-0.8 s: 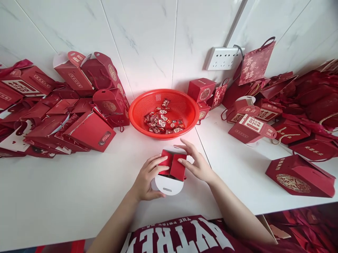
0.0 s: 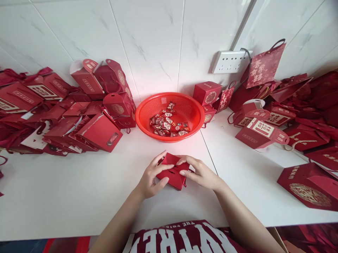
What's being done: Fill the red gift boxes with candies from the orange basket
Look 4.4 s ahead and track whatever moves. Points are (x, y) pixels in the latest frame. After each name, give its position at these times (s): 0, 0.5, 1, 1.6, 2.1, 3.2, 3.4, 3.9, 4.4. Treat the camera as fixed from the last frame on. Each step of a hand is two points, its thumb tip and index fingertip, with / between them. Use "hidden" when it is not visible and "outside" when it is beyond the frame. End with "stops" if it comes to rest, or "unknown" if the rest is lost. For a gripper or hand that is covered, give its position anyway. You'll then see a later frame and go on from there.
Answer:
red gift box with gold round emblem: (173, 172) (167, 183) (95, 79) (103, 85) hidden (105, 80) (107, 79) (105, 81) (100, 82)
left hand: (168, 178)/(173, 166) (163, 197)/(169, 175) (91, 74)/(78, 71) (125, 99)/(83, 88) unknown
right hand: (181, 172)/(178, 166) (185, 166)/(179, 154) (186, 162)/(182, 151) (185, 163)/(178, 155) (184, 163)/(177, 155) (183, 164)/(176, 158) stops

